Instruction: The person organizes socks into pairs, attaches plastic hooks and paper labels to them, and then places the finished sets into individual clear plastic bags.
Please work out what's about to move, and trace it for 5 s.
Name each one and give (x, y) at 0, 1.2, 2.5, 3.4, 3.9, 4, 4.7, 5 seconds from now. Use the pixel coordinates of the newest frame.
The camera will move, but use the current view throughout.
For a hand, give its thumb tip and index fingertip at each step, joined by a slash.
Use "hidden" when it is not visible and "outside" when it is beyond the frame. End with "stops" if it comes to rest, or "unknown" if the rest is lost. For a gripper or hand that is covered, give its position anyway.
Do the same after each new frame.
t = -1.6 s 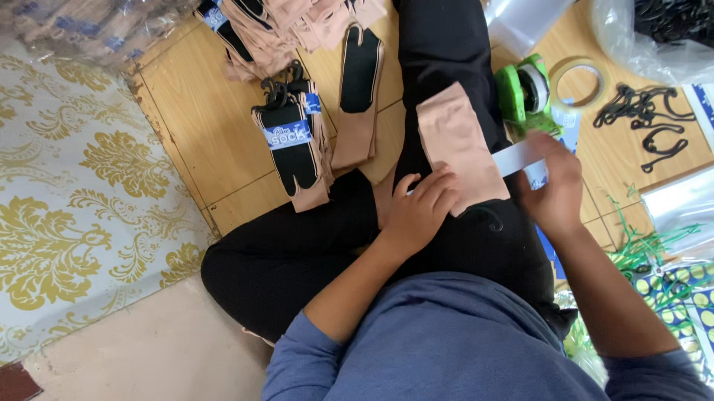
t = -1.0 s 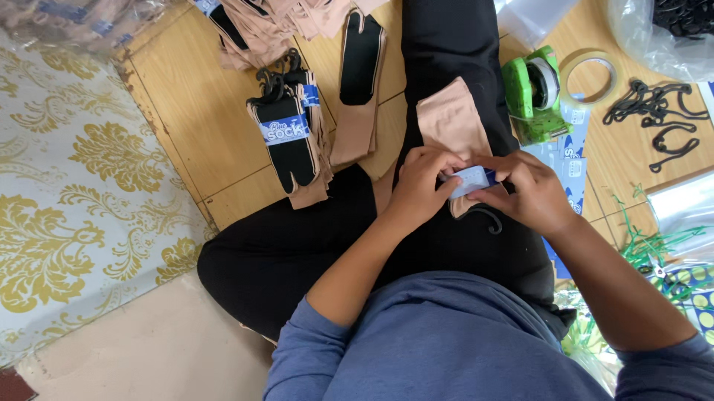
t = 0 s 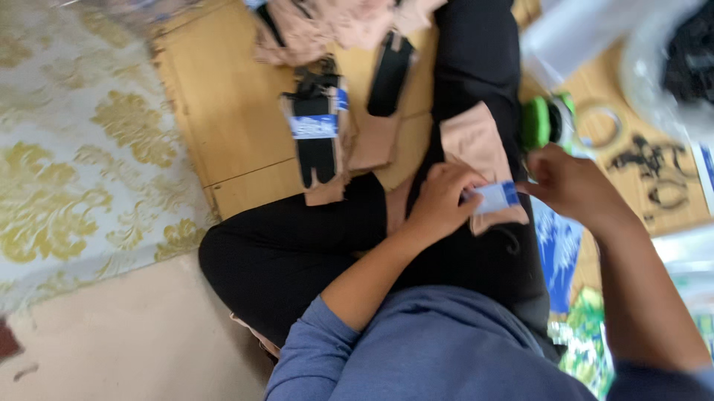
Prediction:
beige and black toe socks with hook: (480, 165) (317, 143) stops
beige and black toe socks: (383, 100) (447, 187) (507, 156) (487, 209) (495, 215) (497, 212) (487, 219) (495, 233)
blue paper sock label: (494, 197) (315, 124) stops
black plastic hook: (666, 186) (666, 186) (666, 186) (662, 178) (461, 143) (479, 145) (510, 152) (518, 148)
left hand: (477, 193)/(483, 183) (394, 178)/(390, 146) (492, 178)/(496, 209) (492, 183)/(498, 172) (497, 206)/(497, 172) (496, 208)/(494, 169) (467, 234)/(447, 179) (528, 223)/(525, 170)
right hand: (514, 187)/(531, 168) (471, 176)/(464, 157) (542, 58)/(541, 53) (640, 182)/(653, 176) (483, 149)/(468, 146) (507, 141)/(492, 144) (554, 242)/(566, 255) (556, 243)/(577, 248)

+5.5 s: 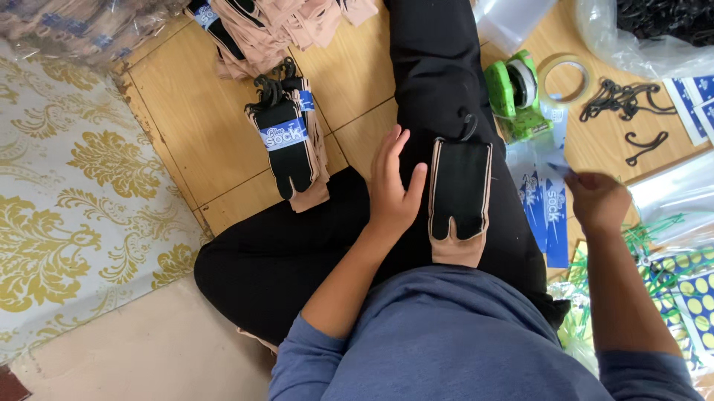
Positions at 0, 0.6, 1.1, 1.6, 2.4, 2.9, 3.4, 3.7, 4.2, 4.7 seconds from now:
beige and black toe socks: (460, 200) (460, 200) (463, 110) (455, 136) (455, 137) (449, 135) (444, 131) (450, 133) (396, 212) (294, 155)
blue paper sock label: (561, 170) (465, 173) (533, 142) (467, 176) (471, 172) (468, 172) (464, 173) (471, 170) (395, 194) (298, 134)
black plastic hook: (466, 126) (470, 129) (494, 196) (477, 213) (483, 209) (481, 210) (482, 209) (483, 208) (377, 145) (284, 89)
left hand: (425, 166)/(413, 136) (442, 167)/(434, 151) (453, 166)/(448, 175) (443, 176)/(439, 176) (449, 173)/(460, 167) (447, 174)/(458, 167) (453, 175)/(453, 165) (450, 171)/(458, 163) (339, 185)/(348, 168) (253, 116)/(267, 108)
right hand: (566, 174)/(574, 178) (490, 174)/(489, 151) (516, 155)/(489, 152) (468, 188)/(466, 181) (533, 141)/(541, 157) (523, 166)/(532, 154) (456, 204)/(457, 202) (593, 184)/(617, 187) (395, 213)/(397, 188) (302, 140)/(324, 110)

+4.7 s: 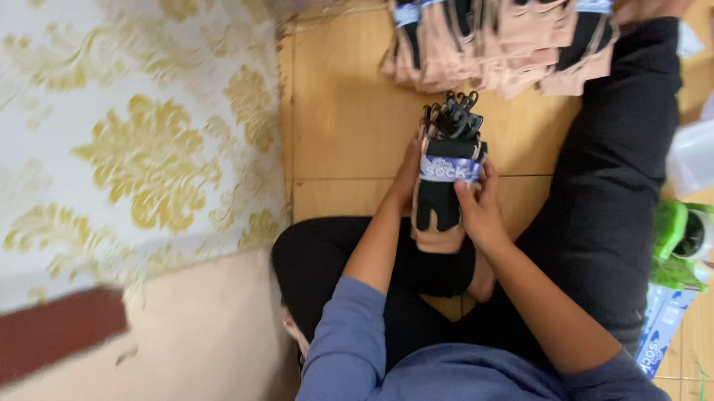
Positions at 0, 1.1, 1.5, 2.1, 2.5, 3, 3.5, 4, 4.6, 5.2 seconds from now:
beige and black toe socks: (444, 192) (582, 202) (579, 211) (623, 249) (623, 249) (623, 249) (623, 249) (564, 221) (622, 235) (529, 344)
blue paper sock label: (448, 169) (570, 193) (567, 196) (576, 201) (584, 205) (595, 211) (595, 211) (579, 197) (642, 219) (520, 304)
black plastic hook: (460, 123) (601, 147) (599, 151) (607, 158) (614, 163) (623, 170) (623, 170) (612, 161) outside (493, 251)
stack of labeled socks: (446, 178) (579, 179) (577, 186) (554, 199) stops
stack of clear plastic bags: (692, 156) outside outside outside (646, 336) (556, 350) (501, 322) (431, 170) (442, 168) (442, 168)
clear plastic bag: hidden hidden hidden hidden hidden hidden hidden hidden (400, 158) (456, 233)
left hand: (423, 135)/(424, 128) (580, 223)/(541, 162) (576, 225)/(540, 164) (640, 207)/(652, 182) (596, 303)/(601, 309) (487, 324)/(507, 319) (484, 312)/(465, 276) (421, 175)/(402, 159) (396, 179)/(399, 174) (436, 220)/(444, 221)
right hand: (457, 181)/(488, 160) outside/(704, 107) outside outside (620, 369)/(653, 389) (614, 340)/(608, 307) (524, 283)/(531, 266) (584, 201)/(614, 199) (628, 230)/(642, 203) (525, 298)/(541, 269)

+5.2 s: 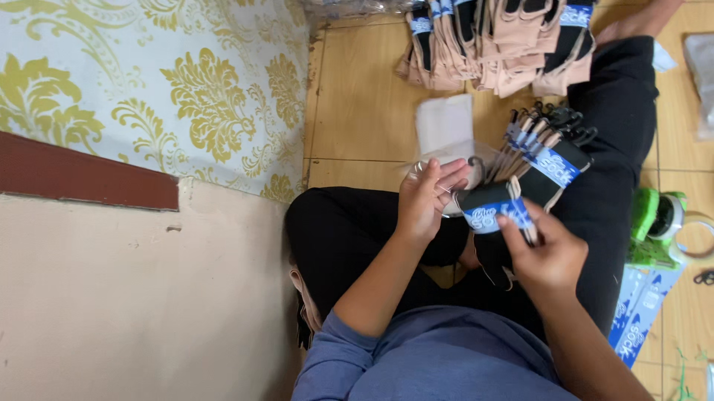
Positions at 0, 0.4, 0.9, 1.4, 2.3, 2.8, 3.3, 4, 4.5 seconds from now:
beige and black toe socks with hook: (550, 178) (550, 178) (550, 178) (550, 178) (550, 178) (550, 178) (550, 178) (550, 178) (536, 183)
beige and black toe socks: (500, 232) (503, 241) (506, 232) (553, 301) (611, 258) (617, 263) (604, 322) (531, 216) (358, 78)
blue paper sock label: (498, 216) (494, 227) (465, 215) (538, 271) (624, 307) (606, 299) (628, 362) (569, 219) (339, 68)
black plastic hook: (477, 170) (467, 189) hidden hidden hidden (603, 334) hidden hidden (326, 58)
clear plastic bag: (452, 176) (476, 204) (468, 210) (552, 301) (602, 240) (608, 264) (597, 323) (528, 217) (358, 78)
left hand: (436, 162)/(443, 166) (483, 214)/(483, 208) (460, 203)/(490, 215) (536, 255)/(531, 252) (610, 260)/(613, 236) (595, 204)/(605, 215) (561, 281)/(588, 274) (500, 227)/(497, 176) (429, 171)/(421, 172)
right hand: (504, 221)/(519, 200) (509, 227)/(521, 193) (497, 207)/(496, 178) (569, 262)/(573, 246) (697, 261)/(678, 267) (664, 212)/(667, 221) (667, 252)/(662, 256) (621, 271)/(645, 240) (555, 177)/(558, 199)

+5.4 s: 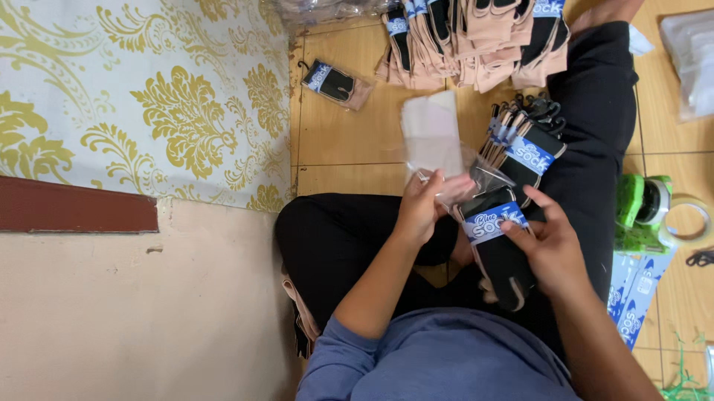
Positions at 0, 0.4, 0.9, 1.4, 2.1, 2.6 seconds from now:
beige and black toe socks with hook: (500, 243) (512, 241) (514, 240) (473, 240) (510, 253) (590, 246)
blue paper sock label: (494, 223) (503, 223) (477, 213) (447, 211) (483, 232) (588, 291)
clear plastic bag: (452, 178) (466, 195) (461, 194) (474, 245) (515, 256) (591, 221)
left hand: (440, 168)/(440, 177) (446, 198)/(447, 203) (468, 202)/(465, 199) (448, 198)/(470, 208) (445, 186)/(447, 195) (588, 223)/(580, 202)
right hand: (505, 227)/(525, 192) (513, 225)/(525, 193) (497, 246)/(505, 195) (515, 281)/(490, 248) (555, 272)/(574, 234) (645, 215)/(651, 220)

